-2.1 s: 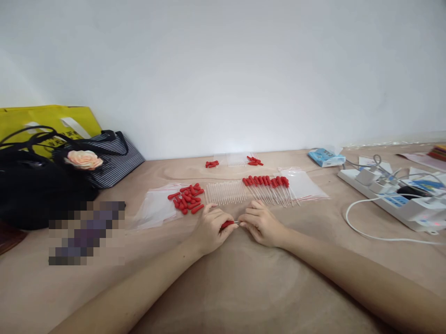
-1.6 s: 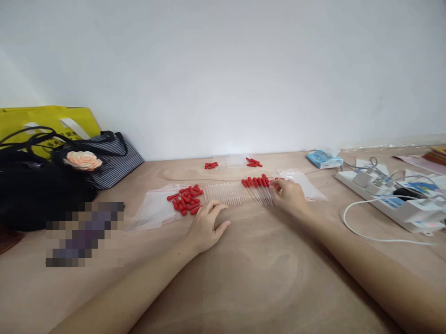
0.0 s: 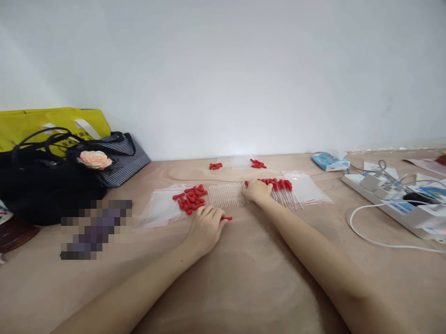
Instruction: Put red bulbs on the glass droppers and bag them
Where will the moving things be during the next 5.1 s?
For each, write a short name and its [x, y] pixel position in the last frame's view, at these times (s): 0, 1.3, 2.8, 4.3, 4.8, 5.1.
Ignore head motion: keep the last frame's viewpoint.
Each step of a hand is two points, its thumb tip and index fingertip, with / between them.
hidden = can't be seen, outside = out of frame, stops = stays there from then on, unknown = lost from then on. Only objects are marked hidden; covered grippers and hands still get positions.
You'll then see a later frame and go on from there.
red rubber bulb: [226, 218] [227, 217] [234, 226] hidden hidden hidden
red rubber bulb: hidden hidden hidden [197, 202] [208, 207] [225, 222]
glass dropper tube: hidden hidden hidden [212, 197] [234, 221] [247, 217]
left hand: [225, 218]/[223, 219] [233, 217]/[235, 217] [238, 227]/[239, 227] [200, 205]/[198, 206] [209, 207]/[207, 211] [228, 222]/[228, 220]
right hand: [247, 188]/[250, 190] [251, 223]/[242, 220] [246, 226]/[241, 230] [212, 206]/[216, 207] [246, 232]/[249, 240] [252, 226]/[259, 224]

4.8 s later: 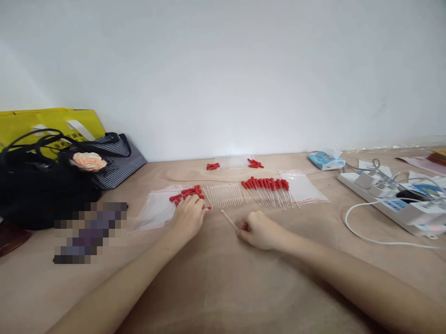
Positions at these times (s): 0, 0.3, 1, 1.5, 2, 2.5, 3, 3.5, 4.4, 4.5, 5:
red rubber bulb: [206, 208] [222, 222] [228, 218] [229, 218] [231, 225] [228, 224] [254, 183] [253, 182] hidden hidden hidden
glass dropper tube: [231, 222] [245, 217] [245, 213] [242, 220] [241, 225] [239, 224] [261, 194] [258, 190] hidden hidden hidden
glass dropper tube: hidden hidden hidden hidden hidden hidden hidden hidden hidden [238, 192] [244, 220]
left hand: [206, 208]/[204, 212] [226, 223]/[226, 221] [231, 219]/[232, 218] [232, 219]/[233, 221] [233, 226]/[234, 227] [232, 224]/[232, 226] [224, 219]/[225, 213] [225, 219]/[227, 217] [211, 206]/[211, 205] [202, 200]/[199, 198] [195, 198]/[187, 200]
right hand: [243, 232]/[246, 240] [250, 226]/[256, 224] [250, 217]/[248, 220] [248, 225]/[244, 226] [247, 226]/[244, 230] [243, 226]/[239, 225] [264, 196]/[262, 197] [260, 190]/[261, 189] [243, 193]/[244, 196] [243, 193]/[245, 197] [253, 224]/[257, 224]

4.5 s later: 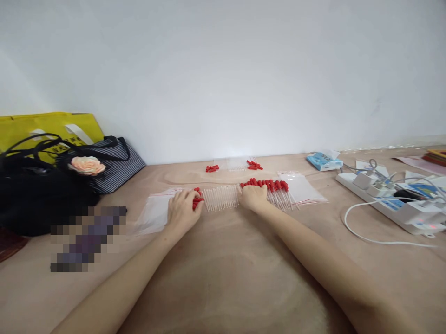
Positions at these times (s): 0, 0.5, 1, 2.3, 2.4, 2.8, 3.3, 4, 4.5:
red rubber bulb: hidden hidden hidden [202, 193] [220, 209] [228, 226] [233, 225] [230, 223] [232, 229]
glass dropper tube: [238, 194] [244, 223] [243, 221] [244, 223] [245, 223] [246, 220] [246, 223] [243, 223] [242, 228]
left hand: [202, 202]/[199, 201] [195, 200]/[187, 203] [190, 200]/[187, 198] [202, 199]/[204, 194] [216, 211]/[220, 207] [232, 227]/[236, 220] [233, 226]/[238, 222] [232, 225]/[236, 223] [235, 229]/[237, 232]
right hand: [243, 195]/[245, 199] [254, 226]/[258, 226] [247, 225]/[252, 224] [249, 222]/[252, 224] [250, 221]/[254, 223] [250, 224]/[247, 220] [250, 220]/[251, 221] [249, 225]/[246, 226] [253, 228]/[246, 231]

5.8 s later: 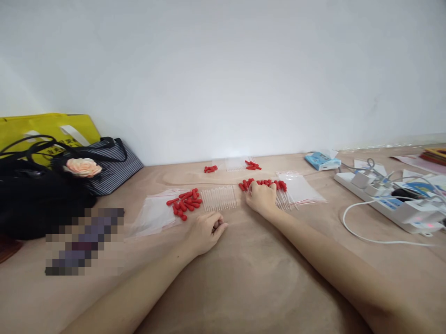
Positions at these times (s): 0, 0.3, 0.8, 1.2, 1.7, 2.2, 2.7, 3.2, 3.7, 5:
red rubber bulb: hidden hidden hidden hidden [188, 188] [200, 205] [218, 227] [222, 227] [220, 222] [225, 227]
glass dropper tube: hidden hidden hidden [234, 196] [235, 225] [235, 225] [235, 226] [235, 228] [234, 220] [235, 226]
left hand: [225, 224]/[221, 228] [225, 225]/[221, 228] [222, 218]/[216, 224] [185, 194]/[186, 193] [198, 187]/[191, 194] [204, 186]/[200, 191] [223, 232]/[225, 221] [222, 227]/[225, 228] [220, 224]/[223, 225] [228, 229]/[229, 231]
right hand: [250, 191]/[252, 192] [247, 192]/[250, 194] [238, 194]/[239, 196] [237, 194]/[239, 197] [244, 226]/[248, 224] [244, 226]/[247, 224] [242, 227]/[242, 224] [241, 225]/[243, 226] [243, 220]/[238, 219] [239, 226]/[235, 229]

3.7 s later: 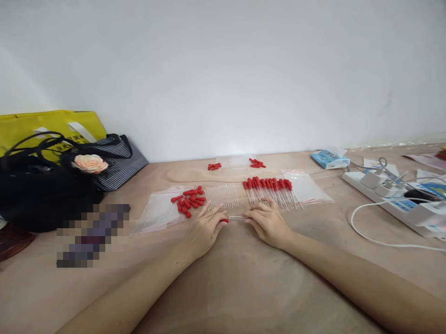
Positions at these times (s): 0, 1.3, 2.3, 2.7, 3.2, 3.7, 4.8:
red rubber bulb: [224, 220] [229, 225] [254, 182] [252, 184] hidden hidden hidden
glass dropper tube: [238, 218] [239, 224] [257, 192] [255, 193] hidden hidden hidden
red rubber bulb: hidden hidden hidden hidden hidden [186, 200] [229, 223]
glass dropper tube: hidden hidden hidden hidden hidden [235, 195] [251, 213]
left hand: [224, 222]/[226, 222] [232, 227]/[233, 229] [228, 226]/[230, 230] [228, 227]/[230, 230] [223, 220]/[219, 223] [195, 198]/[191, 200] [225, 227]/[233, 219]
right hand: [247, 219]/[242, 218] [243, 224]/[239, 227] [258, 192]/[257, 189] [255, 191]/[256, 190] [243, 193]/[246, 195] [236, 192]/[240, 192] [257, 215]/[249, 213]

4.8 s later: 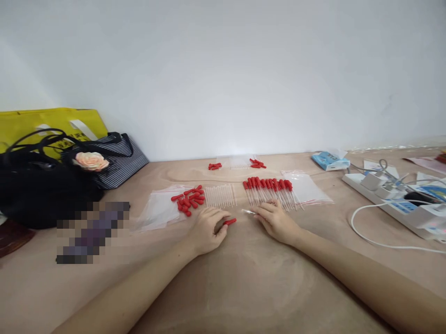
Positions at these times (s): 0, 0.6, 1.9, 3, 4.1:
glass dropper tube: [251, 212] [245, 219] [243, 228] [241, 228] [242, 223]
left hand: [225, 226]/[233, 218] [232, 223]/[237, 222] [236, 230]/[234, 232] [237, 228]/[236, 229] [236, 225]/[237, 227]
right hand: [257, 215]/[249, 212] [253, 223]/[246, 221] [253, 228]/[247, 229] [243, 227]/[239, 230] [244, 225]/[242, 226]

